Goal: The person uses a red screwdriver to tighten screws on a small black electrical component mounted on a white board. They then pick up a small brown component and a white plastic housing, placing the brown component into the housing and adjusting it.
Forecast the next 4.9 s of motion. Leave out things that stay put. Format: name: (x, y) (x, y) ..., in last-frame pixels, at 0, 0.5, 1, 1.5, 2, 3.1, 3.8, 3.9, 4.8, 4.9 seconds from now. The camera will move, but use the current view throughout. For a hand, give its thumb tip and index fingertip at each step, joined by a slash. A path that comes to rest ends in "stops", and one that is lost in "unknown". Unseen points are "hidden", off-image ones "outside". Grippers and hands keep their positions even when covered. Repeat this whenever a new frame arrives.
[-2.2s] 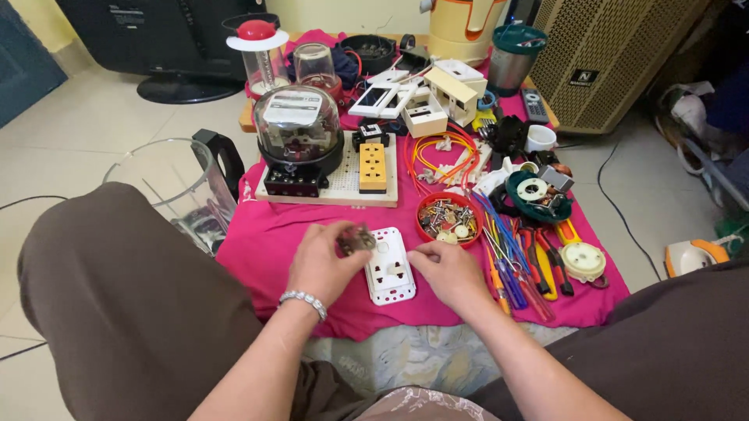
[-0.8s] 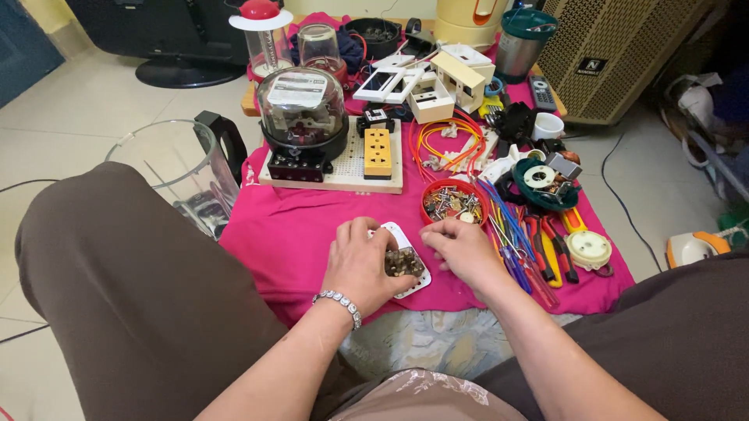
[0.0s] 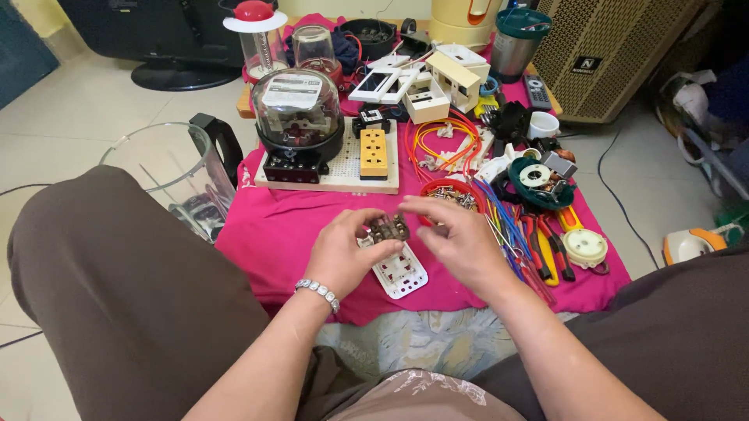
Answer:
small brown translucent component: (389, 229) (393, 223) (409, 214) (403, 240) (412, 225) (413, 223) (396, 236) stops
white plastic socket housing: (393, 263) (393, 263) (393, 263) (395, 255) (383, 234) (379, 223) (393, 228) stops
left hand: (398, 250)/(381, 217) (393, 231)/(387, 210) (357, 225)/(342, 233) (382, 254)/(369, 255) (367, 233)/(372, 233) (357, 214)/(369, 214) (372, 220)/(384, 216) (371, 219)/(383, 215) (401, 238)/(387, 214) (400, 236)/(388, 214)
right hand: (423, 235)/(399, 209) (411, 241)/(396, 219) (414, 224)/(416, 209) (415, 238)/(413, 238) (421, 224)/(421, 226) (421, 223)/(419, 219) (406, 236)/(403, 235) (408, 236)/(404, 235) (402, 237)/(412, 231) (403, 233)/(421, 226)

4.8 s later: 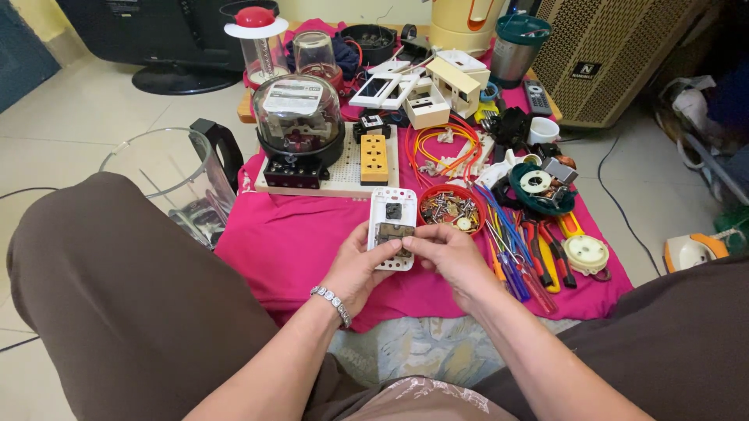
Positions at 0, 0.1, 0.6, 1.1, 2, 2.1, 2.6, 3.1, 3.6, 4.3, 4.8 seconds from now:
small brown translucent component: (396, 239) (395, 237) (394, 235) (378, 234) (365, 231) (366, 231) (373, 236) stops
white plastic socket housing: (392, 229) (392, 229) (392, 228) (374, 230) (358, 229) (359, 229) (366, 233) stops
red round dish of screws: (451, 212) (451, 212) (451, 212) (452, 210) (436, 244) (434, 252) stops
left hand: (402, 243)/(387, 219) (400, 241)/(389, 219) (401, 238)/(395, 226) (379, 227)/(373, 228) (372, 225)/(363, 231) (372, 227)/(364, 232) (380, 231)/(370, 238) stops
right hand: (403, 243)/(412, 236) (404, 238)/(421, 231) (400, 235)/(408, 226) (431, 228)/(434, 228) (461, 249)/(465, 253) (456, 254)/(460, 255) (427, 246)/(419, 237) (432, 245)/(423, 240) (432, 245)/(421, 242) (457, 246)/(447, 241) (462, 238)/(450, 235)

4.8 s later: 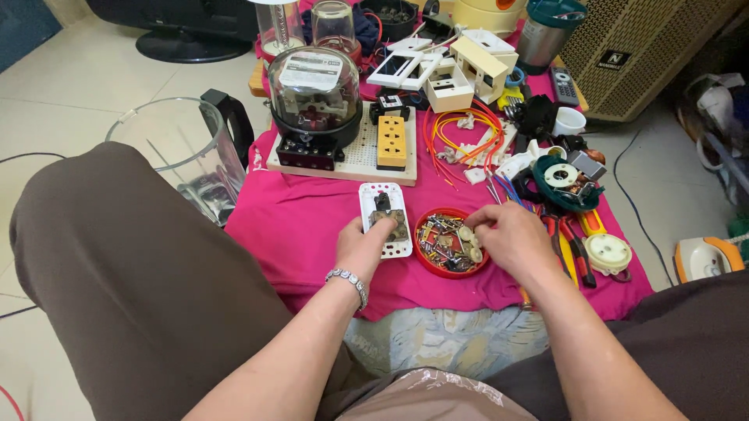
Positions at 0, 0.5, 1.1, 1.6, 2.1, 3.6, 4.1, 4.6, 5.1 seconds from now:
right hand: (482, 231)/(469, 227) (488, 243)/(489, 237) (482, 219)/(460, 206) (462, 243)/(458, 236) (462, 245)/(457, 232) (465, 239)/(445, 240) (466, 238)/(447, 234) (455, 245)/(430, 242) (433, 253)/(426, 245)

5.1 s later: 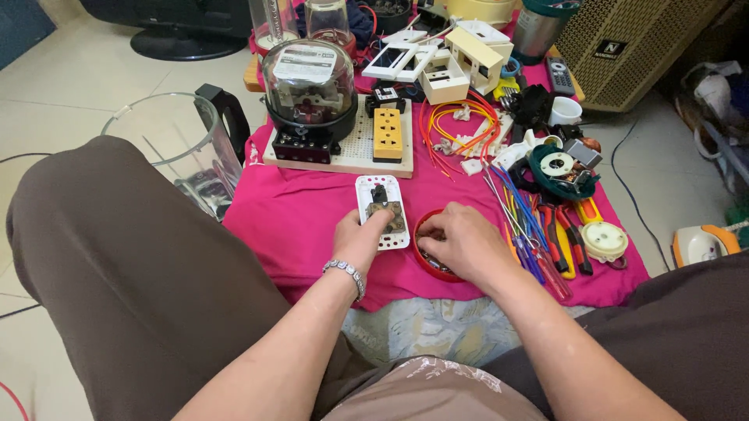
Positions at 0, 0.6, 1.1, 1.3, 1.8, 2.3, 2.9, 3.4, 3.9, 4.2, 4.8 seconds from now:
right hand: (428, 243)/(422, 236) (439, 227)/(439, 224) (450, 249)/(432, 252) (458, 239)/(438, 237) (435, 256)/(431, 251) (448, 233)/(442, 223) (486, 247)/(484, 242) (474, 215)/(462, 208) (458, 248)/(447, 244) (465, 232)/(458, 225) (477, 232)/(482, 222)

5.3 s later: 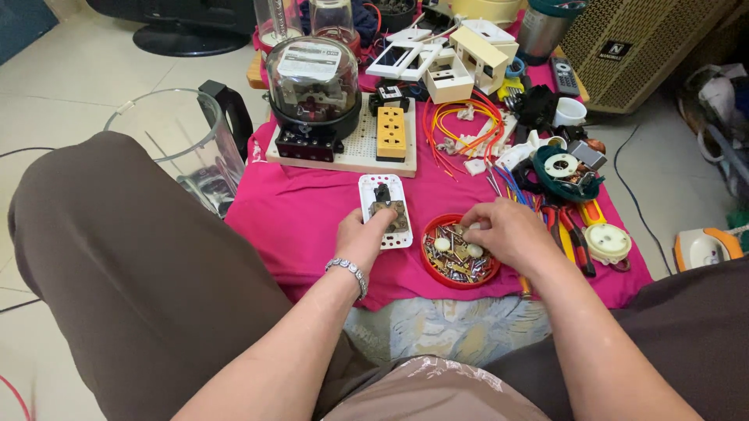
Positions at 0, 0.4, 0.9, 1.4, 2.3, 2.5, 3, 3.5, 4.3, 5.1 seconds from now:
red round dish of screws: (460, 250) (460, 250) (460, 250) (460, 250) (460, 250) (460, 250) (461, 251) (455, 237) (452, 240) (456, 232)
right hand: (467, 242)/(463, 232) (477, 231)/(479, 220) (478, 232)/(481, 220) (488, 249)/(491, 246) (486, 262)/(490, 259) (479, 262)/(480, 258) (488, 238)/(487, 230) (486, 247)/(492, 252) (481, 225)/(472, 214) (453, 239)/(445, 237)

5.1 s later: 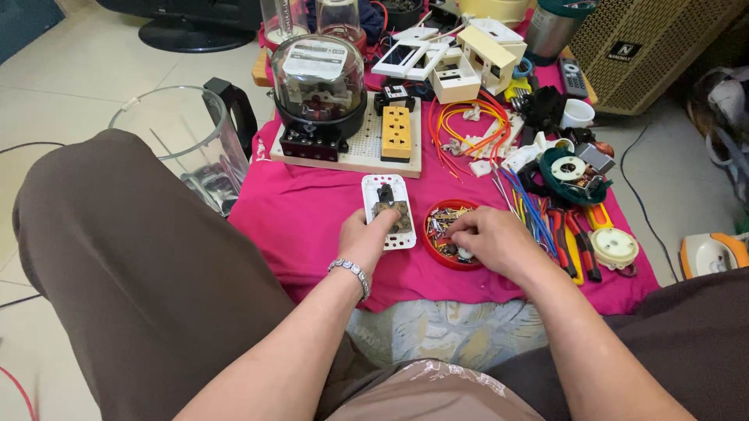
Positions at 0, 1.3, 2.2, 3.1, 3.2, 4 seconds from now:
small brown translucent component: (393, 216) (392, 217) (409, 208) (412, 208) (413, 208) (419, 210)
white plastic socket housing: (389, 212) (390, 212) (404, 196) (406, 195) (408, 195) (415, 197)
left hand: (403, 214)/(390, 220) (405, 213)/(392, 217) (417, 205)/(408, 196) (416, 210)/(405, 194) (417, 211)/(405, 195) (423, 211)/(412, 194)
right hand: (457, 242)/(449, 239) (449, 244)/(452, 240) (439, 206)/(440, 201) (436, 211)/(437, 210) (436, 211)/(438, 210) (440, 205)/(437, 195)

